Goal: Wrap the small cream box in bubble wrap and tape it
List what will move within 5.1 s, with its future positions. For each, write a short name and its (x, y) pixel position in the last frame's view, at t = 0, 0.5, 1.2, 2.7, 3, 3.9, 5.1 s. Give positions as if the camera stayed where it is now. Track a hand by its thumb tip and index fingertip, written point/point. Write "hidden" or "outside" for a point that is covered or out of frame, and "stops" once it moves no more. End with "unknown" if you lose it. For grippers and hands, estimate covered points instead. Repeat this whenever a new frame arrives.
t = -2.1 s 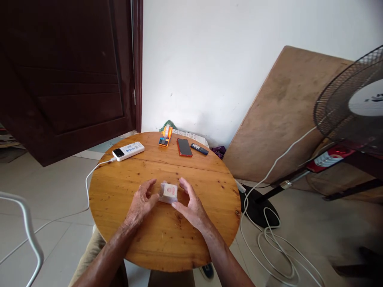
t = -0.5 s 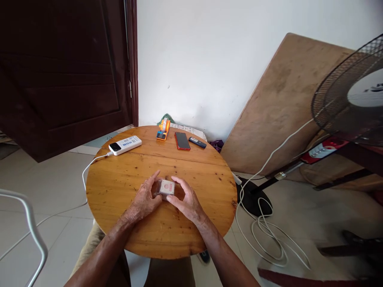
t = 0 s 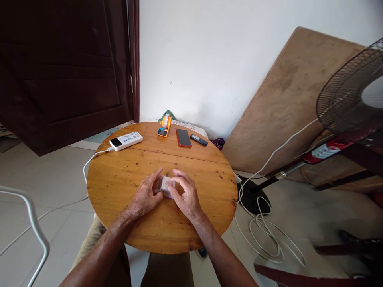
small cream box: (167, 185) (167, 188) (167, 195) (164, 188) (164, 188) (164, 188) (194, 178)
bubble wrap sheet: (166, 186) (168, 186) (171, 181) (165, 177) (166, 177) (165, 188) (166, 191)
left hand: (159, 192)/(162, 169) (164, 195)/(163, 169) (165, 186)/(166, 175) (140, 175)/(135, 166) (151, 178)/(150, 165) (157, 202)/(156, 188) (162, 215)/(158, 183)
right hand: (170, 185)/(168, 181) (176, 164)/(174, 167) (182, 144)/(179, 145) (189, 179)/(190, 169) (188, 179)/(190, 169) (186, 174)/(185, 166) (194, 184)/(197, 168)

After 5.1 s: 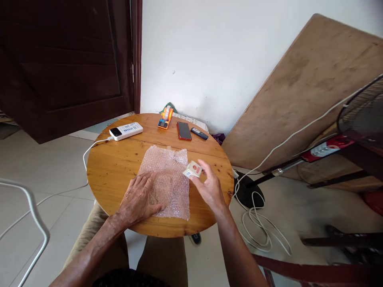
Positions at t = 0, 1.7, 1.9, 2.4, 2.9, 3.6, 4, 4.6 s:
small cream box: (193, 170) (203, 175) stops
left hand: (160, 203)/(157, 173) (161, 204)/(160, 177) (162, 205)/(160, 177) (153, 168)/(150, 156) (153, 154)/(149, 145) (152, 156)/(155, 153) (158, 166)/(158, 164) (156, 179)/(157, 172)
right hand: (193, 176)/(197, 160) (180, 142)/(176, 146) (175, 156)/(173, 158) (181, 146)/(177, 145) (175, 140)/(176, 147) (175, 167)/(173, 161) (170, 171)/(165, 165) (172, 188)/(171, 176)

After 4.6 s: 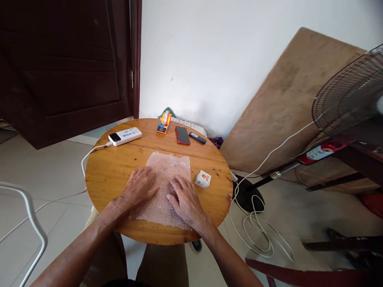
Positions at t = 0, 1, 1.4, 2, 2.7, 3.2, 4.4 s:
small cream box: (203, 179) (203, 179) (203, 179) (203, 179) (170, 176) (173, 171) (163, 181)
bubble wrap sheet: (164, 190) (150, 187) (151, 191) (152, 192) (157, 191) stops
left hand: (155, 184)/(156, 176) (170, 208)/(174, 192) (175, 206)/(182, 190) (176, 213)/(181, 192) unknown
right hand: (171, 192)/(170, 180) (187, 202)/(183, 194) (153, 183)/(151, 183) (185, 175)/(183, 163) (172, 177)/(170, 171) (171, 171)/(171, 169) (165, 188)/(166, 177)

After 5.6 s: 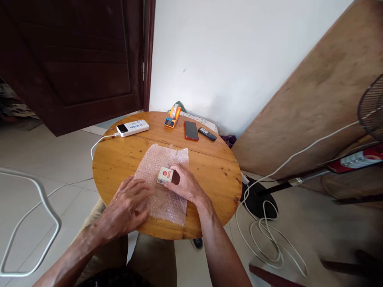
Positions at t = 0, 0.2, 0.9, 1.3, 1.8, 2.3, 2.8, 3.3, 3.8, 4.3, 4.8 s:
bubble wrap sheet: (161, 185) (160, 185) (170, 168) (168, 168) (167, 168) (167, 168) (167, 167) (166, 165) (163, 165) (164, 164) (174, 158)
left hand: (145, 205)/(154, 194) (140, 209)/(150, 205) (159, 170)/(162, 175) (160, 167)/(163, 166) (165, 168)/(161, 173) (162, 171)/(159, 174) (164, 171)/(165, 170) (162, 169)/(161, 170) (143, 171)/(139, 169) (154, 169)/(153, 167) (168, 178)/(166, 181)
right hand: (166, 185)/(168, 172) (166, 185)/(168, 172) (193, 163)/(177, 161) (175, 176)/(175, 165) (177, 173)/(176, 171) (178, 171)/(178, 171) (182, 168)/(178, 167) (167, 178)/(167, 178) (166, 183)/(161, 178) (165, 182)/(162, 177) (170, 181)/(163, 160)

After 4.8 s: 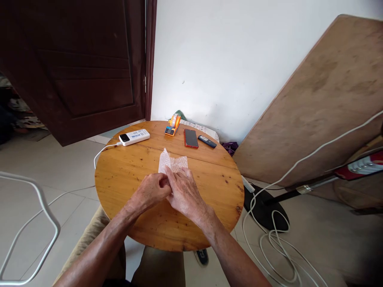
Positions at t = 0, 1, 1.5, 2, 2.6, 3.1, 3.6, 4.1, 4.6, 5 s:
bubble wrap sheet: (172, 167) (175, 175) (174, 175) (172, 174) (168, 173) (168, 171) (168, 174) stops
left hand: (167, 187)/(165, 190) (167, 186)/(169, 185) (166, 186)/(170, 186) (167, 186)/(170, 187) (166, 187)/(170, 184) (163, 189)/(169, 173) (166, 184)/(167, 177) (166, 185)/(171, 177) (167, 185)/(173, 174) (167, 185)/(176, 176)
right hand: (170, 190)/(162, 168) (183, 184)/(188, 172) (181, 181)/(183, 171) (176, 177)/(179, 167) (175, 177)/(177, 166) (171, 189)/(171, 170) (178, 187)/(175, 166) (181, 173)/(171, 171) (174, 168)/(171, 171) (171, 168)/(169, 168)

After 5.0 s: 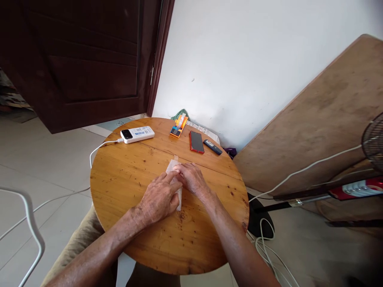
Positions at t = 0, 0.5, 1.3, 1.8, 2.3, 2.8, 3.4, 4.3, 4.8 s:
bubble wrap sheet: (175, 180) (175, 179) (174, 179) (176, 181) (175, 194) (173, 200) (170, 201) (174, 197) (172, 196)
left hand: (172, 194)/(182, 185) (173, 194)/(179, 194) (172, 193)/(177, 191) (170, 192)/(172, 188) (167, 193)/(169, 175) (162, 199)/(172, 189) (165, 202)/(174, 188) (177, 201)/(180, 189) (175, 199)/(178, 191)
right hand: (176, 173)/(174, 173) (178, 166)/(180, 165) (174, 165)/(179, 166) (178, 175)/(181, 179) (177, 193)/(174, 195) (178, 203)/(171, 202) (176, 209)/(169, 203) (177, 196)/(175, 187) (173, 200)/(174, 190)

